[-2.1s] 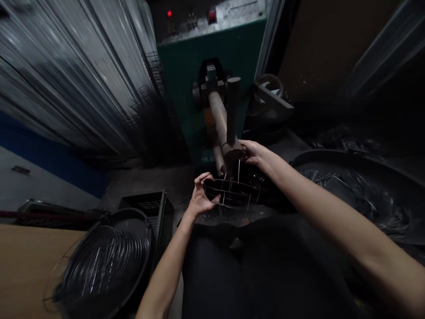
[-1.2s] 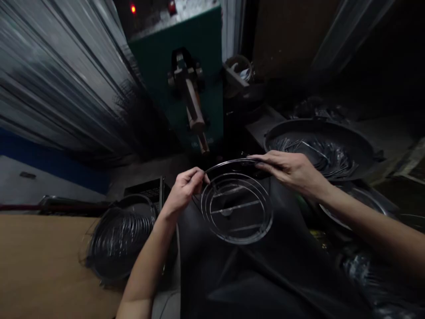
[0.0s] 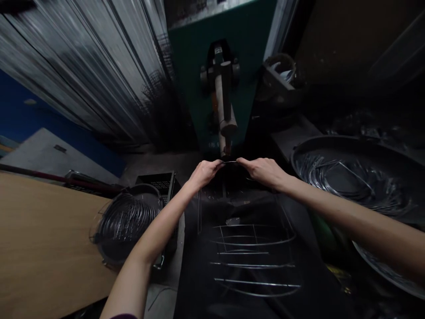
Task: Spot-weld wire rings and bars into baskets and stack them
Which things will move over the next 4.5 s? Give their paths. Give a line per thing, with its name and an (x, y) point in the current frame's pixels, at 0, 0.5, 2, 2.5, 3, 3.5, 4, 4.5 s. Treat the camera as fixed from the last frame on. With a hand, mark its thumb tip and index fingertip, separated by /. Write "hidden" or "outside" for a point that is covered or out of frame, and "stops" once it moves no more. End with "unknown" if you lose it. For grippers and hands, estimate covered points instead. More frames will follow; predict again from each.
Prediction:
round wire basket with arched handles: (251, 248) (250, 236) (241, 226) (252, 220) (236, 205) (227, 181) (224, 176) (217, 176)
left hand: (223, 166)/(223, 165) (220, 158)/(223, 156) (217, 159)/(219, 160) (208, 219)/(220, 225) (203, 197)/(206, 194) (198, 181)/(204, 188) (200, 174)/(206, 176) (192, 175)/(198, 177)
right hand: (248, 168)/(237, 161) (243, 159)/(237, 155) (251, 163)/(254, 171) (298, 161)/(288, 164) (295, 181)/(287, 182) (378, 229)/(377, 228) (400, 233)/(421, 245) (247, 170)/(251, 172)

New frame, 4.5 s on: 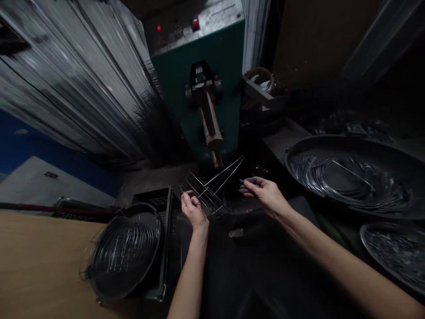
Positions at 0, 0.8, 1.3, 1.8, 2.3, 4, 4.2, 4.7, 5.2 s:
round wire basket with arched handles: (211, 191) (208, 187) (208, 189) (204, 186) (211, 198) (207, 196) (208, 193) (205, 190) (205, 190)
small metal wire piece: (242, 181) (222, 172) (222, 170) hidden hidden hidden hidden hidden hidden
small metal wire piece: hidden hidden hidden hidden hidden hidden (256, 184) (227, 173) (223, 170)
left hand: (185, 192)/(192, 193) (183, 188)/(191, 190) (182, 184)/(190, 186) (179, 178)/(187, 181) (211, 211)/(212, 212) (184, 196)/(191, 198) (182, 195)/(190, 198) (180, 192)/(188, 194) (179, 189)/(188, 191)
right hand: (240, 182)/(245, 183) (223, 174)/(228, 175) (224, 171)/(226, 171) (233, 176)/(235, 175) (218, 189)/(218, 192) (359, 221)/(361, 217) (256, 186)/(261, 188) (225, 175)/(230, 175) (222, 172)/(228, 172)

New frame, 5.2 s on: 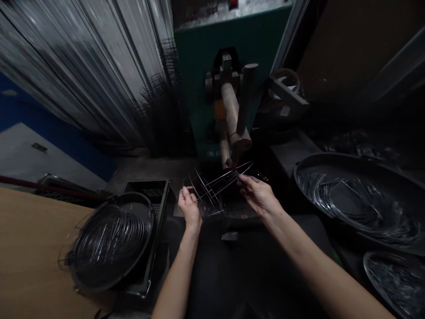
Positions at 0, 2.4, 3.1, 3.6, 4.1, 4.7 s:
round wire basket with arched handles: (210, 191) hidden hidden outside outside hidden
round wire basket frame: hidden (75, 299) (46, 258) (267, 244) (277, 248) (277, 248)
left hand: (184, 186)/(192, 190) outside outside/(29, 247) (229, 217)/(225, 223) (203, 207)/(200, 202) (291, 223)/(291, 210)

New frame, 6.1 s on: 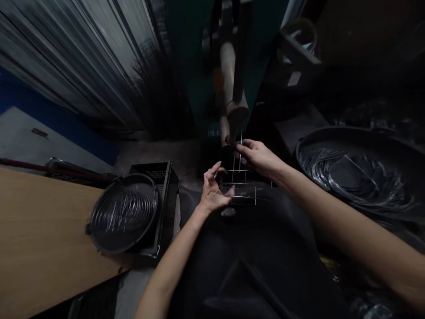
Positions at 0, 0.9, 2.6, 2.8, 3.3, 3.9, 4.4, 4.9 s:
round wire basket frame: (238, 191) (236, 163) (241, 163) (241, 163) (241, 163) (235, 165) (228, 163) (228, 161)
U-shaped wire handle: (237, 159) (232, 145) (253, 148) (253, 148) (253, 148) hidden hidden hidden
U-shaped wire handle: hidden hidden hidden hidden (347, 141) (243, 142) (232, 146) (233, 149)
left hand: (232, 188)/(219, 165) (228, 164)/(214, 138) (236, 209)/(234, 191) (286, 206)/(292, 192) (327, 179)/(328, 190) (223, 158)/(212, 131) (213, 158)/(203, 139) unknown
right hand: (235, 146)/(235, 148) (227, 126)/(233, 129) (353, 179)/(360, 178) (373, 157)/(385, 160) (358, 114)/(368, 116) (241, 124)/(242, 125) (227, 122)/(235, 127) (229, 124)/(233, 125)

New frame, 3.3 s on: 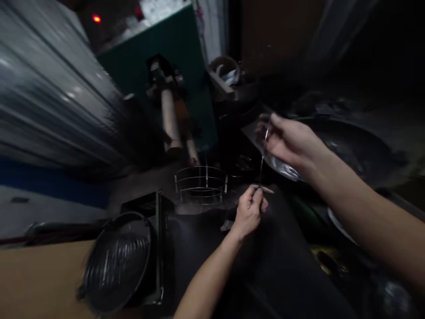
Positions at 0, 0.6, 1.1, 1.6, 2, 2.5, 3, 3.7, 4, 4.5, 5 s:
round wire basket frame: (201, 187) (200, 187) (195, 186) (196, 183) (213, 205) (220, 244) (230, 253) (226, 248) (218, 233) (202, 193) (200, 182)
U-shaped wire handle: (207, 168) hidden hidden hidden (206, 171) (199, 181) (203, 195) (202, 197) (199, 202) hidden hidden
U-shaped wire handle: (264, 151) (202, 164) (193, 171) (196, 172) (218, 173) (205, 185) (209, 194) (212, 201) (208, 193) (195, 160) hidden
left hand: (263, 185)/(272, 191) (189, 183)/(171, 163) (182, 184)/(166, 171) unknown
right hand: (263, 130)/(264, 133) (195, 150)/(197, 150) (182, 153)/(191, 153) (187, 152)/(190, 152) (211, 150)/(216, 154) (229, 183)/(226, 183) (212, 186)/(210, 182) (212, 233)/(216, 236) (199, 207)/(208, 207) (186, 171)/(196, 166) (184, 160)/(194, 157)

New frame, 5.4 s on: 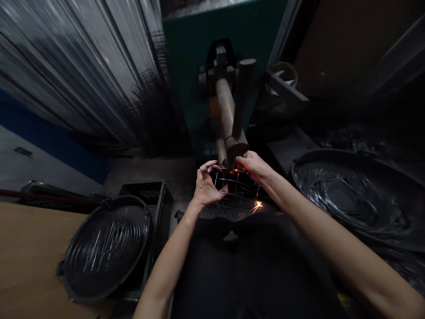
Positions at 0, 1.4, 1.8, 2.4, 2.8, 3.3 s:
round wire basket frame: (234, 190) (235, 193) (263, 209) outside outside outside
left hand: (226, 187)/(215, 164) (219, 197)/(213, 177) (242, 205)/(245, 208) (241, 227)/(234, 237) (237, 228)/(241, 218) (230, 201)/(233, 194)
right hand: (230, 154)/(237, 157) (238, 139)/(248, 144) (236, 221)/(233, 225) (315, 251)/(299, 243) (283, 235)/(267, 219) (264, 203)/(246, 189)

